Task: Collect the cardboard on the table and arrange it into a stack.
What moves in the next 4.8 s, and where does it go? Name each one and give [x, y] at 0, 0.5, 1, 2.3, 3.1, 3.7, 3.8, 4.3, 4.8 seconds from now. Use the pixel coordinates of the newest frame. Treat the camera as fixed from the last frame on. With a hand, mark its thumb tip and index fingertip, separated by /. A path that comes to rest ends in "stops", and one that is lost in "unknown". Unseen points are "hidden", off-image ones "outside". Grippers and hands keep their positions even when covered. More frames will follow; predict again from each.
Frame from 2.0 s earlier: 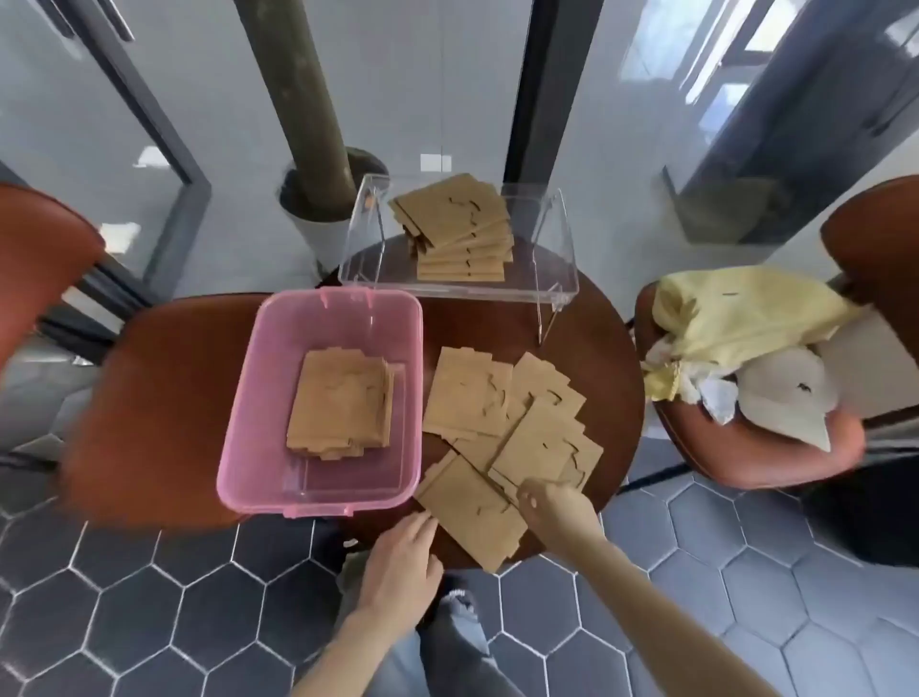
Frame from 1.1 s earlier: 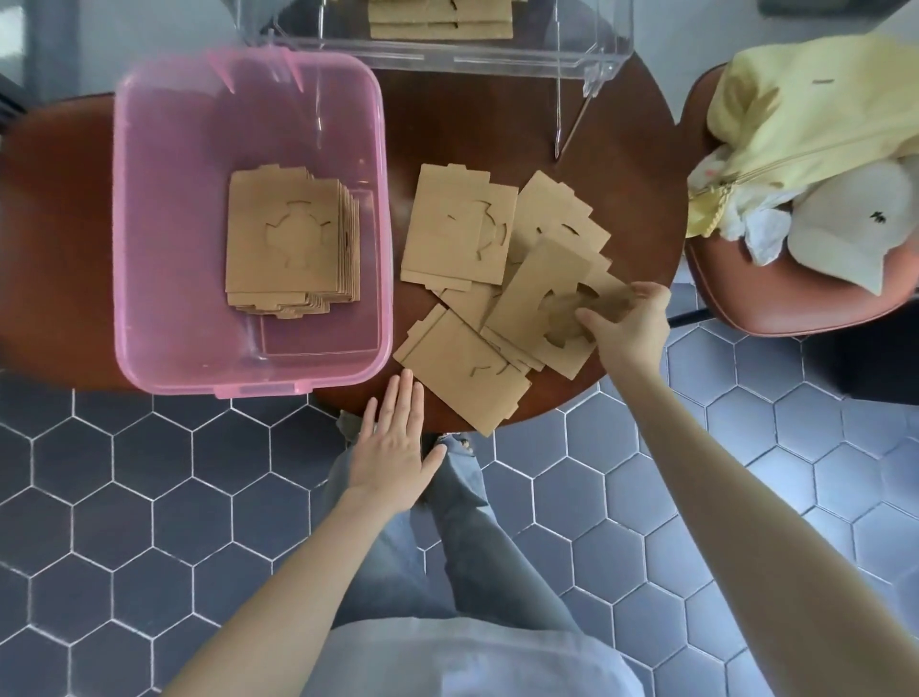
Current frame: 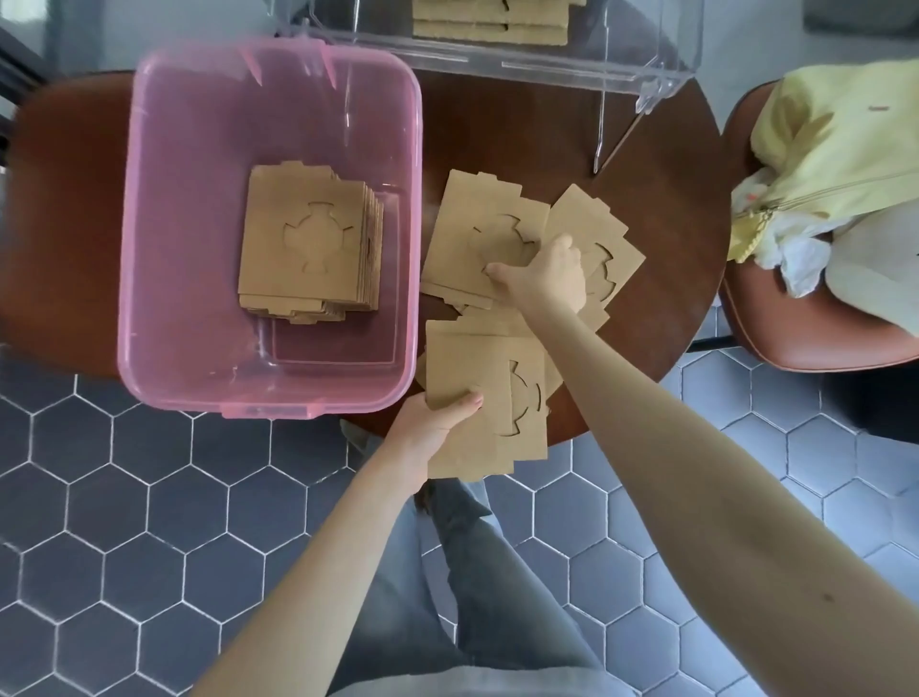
brown die-cut cardboard sheet: [484, 240] [539, 221] [525, 390] [470, 419] hidden hidden hidden hidden hidden
brown die-cut cardboard sheet: [524, 343] [524, 343] [524, 343] [586, 440] [444, 521] [470, 493] [486, 476] hidden hidden
brown die-cut cardboard sheet: [497, 433] [497, 433] [497, 433] [497, 433] [483, 405] [611, 420] [608, 437] [549, 388] [520, 391]
brown die-cut cardboard sheet: [592, 244] [592, 244] [592, 244] [592, 244] [592, 244] [592, 244] [592, 244] [592, 244] [579, 264]
left hand: [483, 396]/[481, 391] [472, 392]/[473, 393] [499, 365]/[504, 366] [480, 388]/[489, 398] [449, 488]/[432, 470] [465, 457]/[452, 445] [476, 435]/[468, 425] [515, 381]/[503, 371] [497, 382]/[479, 375]
right hand: [489, 261]/[545, 253] [585, 237]/[586, 249] [569, 406]/[576, 408] [599, 422]/[616, 416] [505, 397]/[557, 355] [644, 381]/[662, 379] [631, 403]/[648, 402] [602, 348]/[611, 332] [575, 294]/[648, 252]

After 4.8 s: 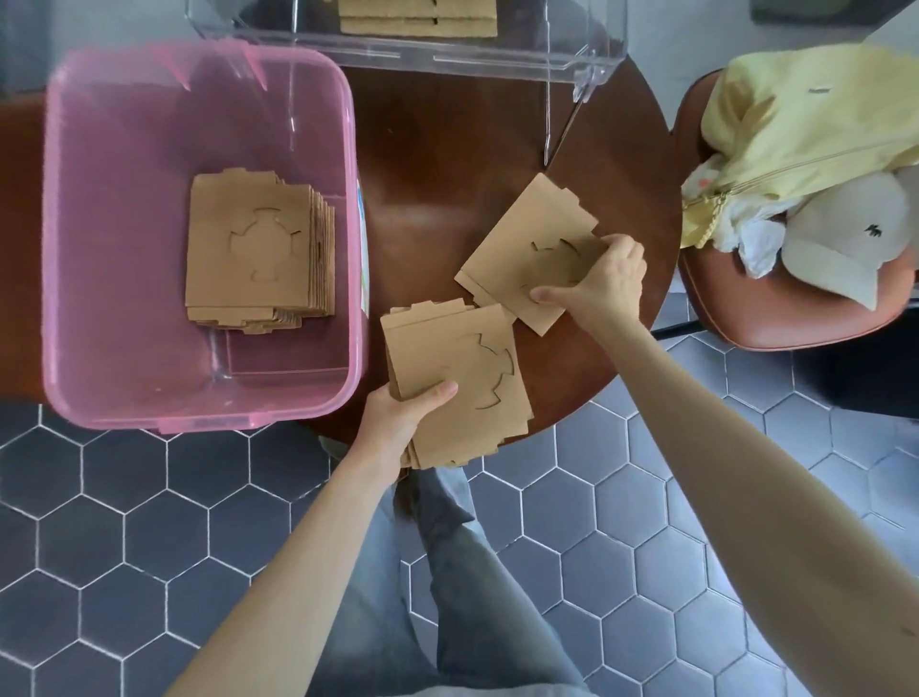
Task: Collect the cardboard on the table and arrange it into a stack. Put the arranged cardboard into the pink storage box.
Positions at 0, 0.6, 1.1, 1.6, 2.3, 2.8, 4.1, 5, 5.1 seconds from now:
brown die-cut cardboard sheet: [457, 382] [460, 404] hidden hidden hidden hidden hidden hidden hidden
brown die-cut cardboard sheet: [531, 254] [629, 278] [477, 395] [526, 356] [503, 344] [509, 346] [225, 231] [245, 239] [245, 239]
left hand: [456, 379]/[440, 373] [445, 363]/[449, 371] [479, 402]/[470, 378] [496, 349]/[492, 316] [447, 350]/[431, 310] [442, 347]/[430, 325] [200, 299]/[243, 315] [11, 256]/[14, 198] [68, 292]/[36, 232]
right hand: [533, 286]/[603, 240] [693, 294]/[715, 273] [528, 373]/[536, 318] [544, 373]/[552, 348] [527, 359]/[572, 318] [556, 355]/[572, 326] [226, 156]/[221, 110] [309, 197]/[346, 206] [328, 212]/[344, 253]

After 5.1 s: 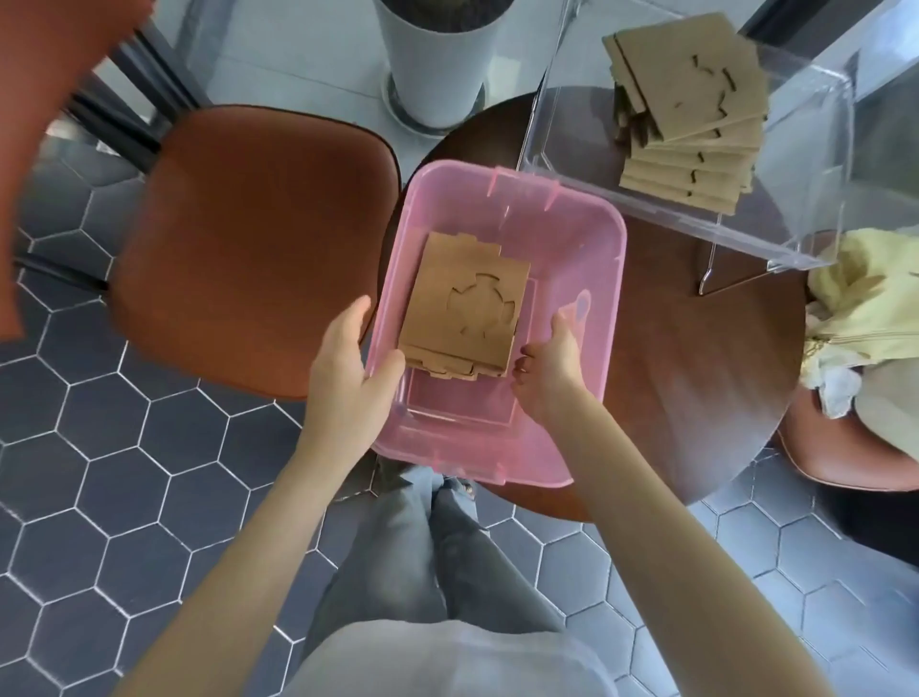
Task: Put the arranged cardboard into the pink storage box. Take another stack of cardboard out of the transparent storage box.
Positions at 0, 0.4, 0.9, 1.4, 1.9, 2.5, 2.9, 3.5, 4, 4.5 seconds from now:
stack of brown cardboard sheets: [692, 109] [692, 109] [692, 109] [692, 109] [692, 109] [692, 109] [692, 109] [687, 95] [719, 78] [787, 285]
left hand: [389, 346]/[371, 291] [382, 355]/[383, 316] [382, 352]/[382, 313] [380, 351]/[381, 309] [380, 352]/[381, 311] [452, 251]/[452, 204] [697, 168]/[706, 96] [700, 192]/[677, 109] [710, 133]/[681, 100] [791, 288]/[767, 260]
right hand: [558, 311]/[533, 333] [530, 304]/[478, 322] [480, 376]/[478, 377] [496, 382]/[466, 380] [487, 394]/[464, 387] [562, 257]/[546, 260] [765, 158]/[757, 123] [770, 118]/[776, 125] [792, 66]/[799, 66] [872, 320]/[868, 299]

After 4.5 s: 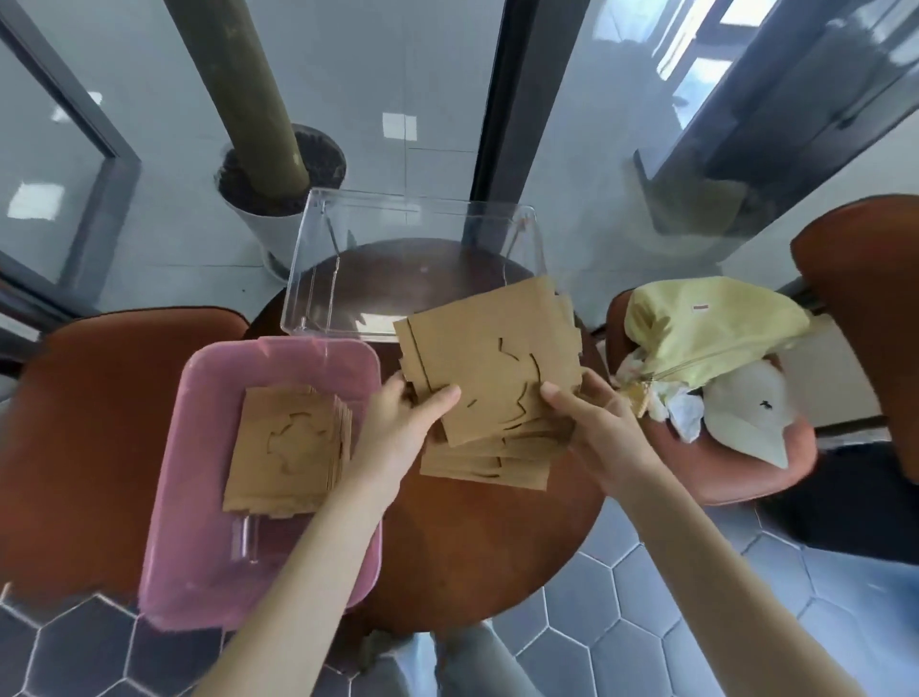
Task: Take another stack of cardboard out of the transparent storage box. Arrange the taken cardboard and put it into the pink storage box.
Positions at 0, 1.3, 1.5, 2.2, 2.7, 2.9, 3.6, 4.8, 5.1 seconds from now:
stack of brown cardboard sheets: [491, 377] [476, 524] [479, 527] [505, 517] [381, 453] [295, 444] [267, 448] [257, 459] [257, 459]
left hand: [460, 388]/[450, 369] [437, 543]/[417, 497] [435, 542]/[415, 497] [471, 547]/[461, 534] [349, 520]/[344, 529] [263, 506]/[265, 514] [261, 485]/[260, 494] [174, 529]/[177, 485] [177, 530]/[179, 484]
right hand: [540, 392]/[541, 375] [514, 538]/[521, 495] [515, 546]/[525, 495] [542, 504]/[541, 455] [402, 407]/[389, 371] [307, 389]/[303, 348] [279, 401]/[276, 386] [333, 439]/[336, 462] [338, 438]/[314, 469]

